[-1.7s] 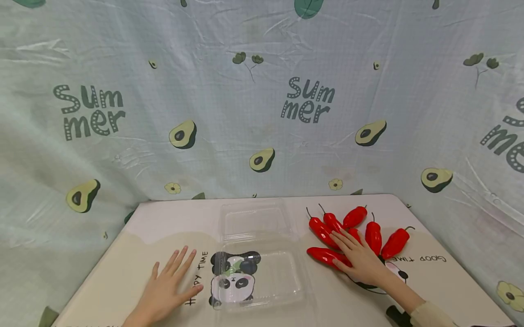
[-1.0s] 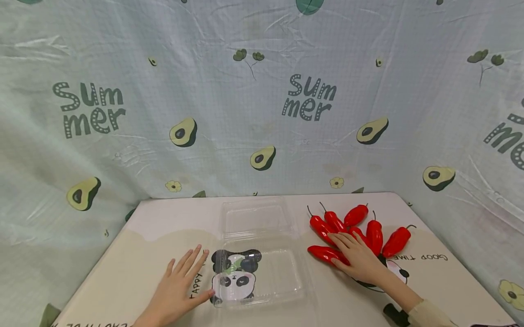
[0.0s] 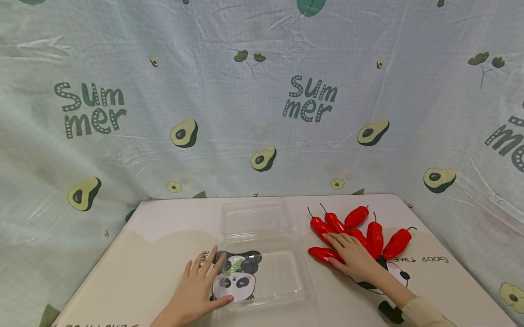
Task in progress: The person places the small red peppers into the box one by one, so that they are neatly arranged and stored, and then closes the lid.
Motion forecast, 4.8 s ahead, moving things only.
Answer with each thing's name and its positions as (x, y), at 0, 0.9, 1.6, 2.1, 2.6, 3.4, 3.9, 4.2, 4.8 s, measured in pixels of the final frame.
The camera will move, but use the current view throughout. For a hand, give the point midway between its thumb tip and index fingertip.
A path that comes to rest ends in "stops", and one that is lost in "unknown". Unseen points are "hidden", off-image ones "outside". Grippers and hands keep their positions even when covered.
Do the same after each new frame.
right hand: (323, 248) (322, 256) (325, 258) (325, 259) (325, 260) (325, 261) (324, 259) (324, 255) (324, 248)

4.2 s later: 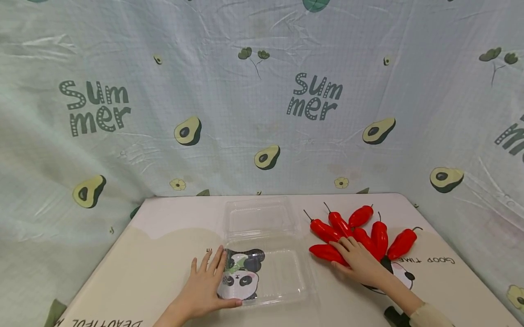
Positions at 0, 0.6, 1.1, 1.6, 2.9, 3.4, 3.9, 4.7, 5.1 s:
small red pepper: (329, 253) (328, 246) (326, 244) (321, 241) (292, 247) (282, 247) (273, 247) (267, 241) (264, 244)
right hand: (328, 254) (327, 247) (326, 245) (320, 243) (289, 249) (280, 249) (272, 248) (267, 241) (265, 244)

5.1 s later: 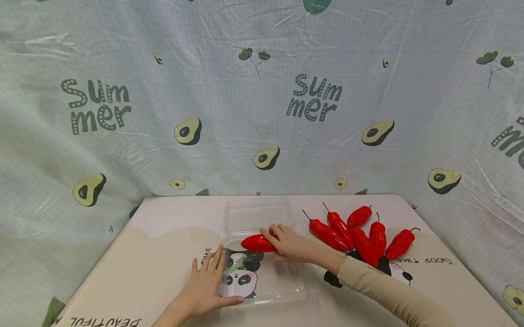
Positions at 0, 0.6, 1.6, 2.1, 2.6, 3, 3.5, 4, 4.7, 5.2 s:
small red pepper: (263, 243) (260, 248) (262, 255) stops
right hand: (264, 243) (262, 249) (264, 256) (264, 256) (263, 257) (263, 257) (264, 257) (268, 255) (305, 231) (311, 234)

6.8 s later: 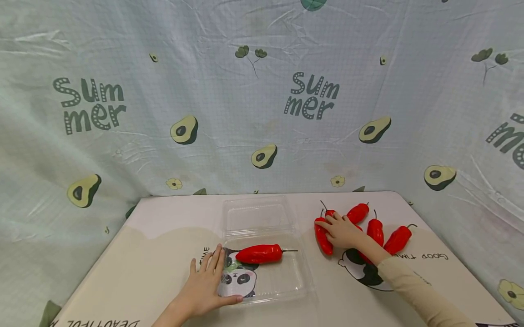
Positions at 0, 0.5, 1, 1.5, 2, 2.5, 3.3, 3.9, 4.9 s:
small red pepper: (323, 236) (322, 237) (320, 238) (319, 238) (318, 237) (318, 237) (320, 236) (320, 238) (318, 245)
right hand: (319, 229) (321, 231) (317, 235) (315, 237) (314, 235) (314, 234) (316, 231) (315, 232) (317, 241)

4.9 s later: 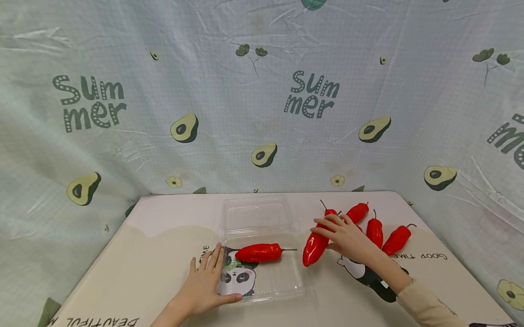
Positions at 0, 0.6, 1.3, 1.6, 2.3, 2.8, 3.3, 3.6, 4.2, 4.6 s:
small red pepper: (317, 244) (307, 249) (297, 253) (292, 254) (282, 259) (277, 261) (272, 261) (271, 261) (268, 262) (265, 263)
right hand: (316, 240) (309, 249) (299, 254) (295, 255) (287, 260) (282, 262) (277, 262) (275, 261) (272, 263) (269, 264)

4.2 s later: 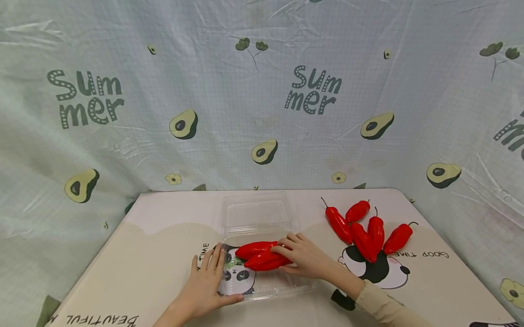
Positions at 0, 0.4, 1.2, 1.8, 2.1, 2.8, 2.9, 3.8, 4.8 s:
right hand: (272, 261) (269, 262) (265, 263) (265, 266) (265, 267) (264, 268) (264, 268) (267, 264) (285, 253)

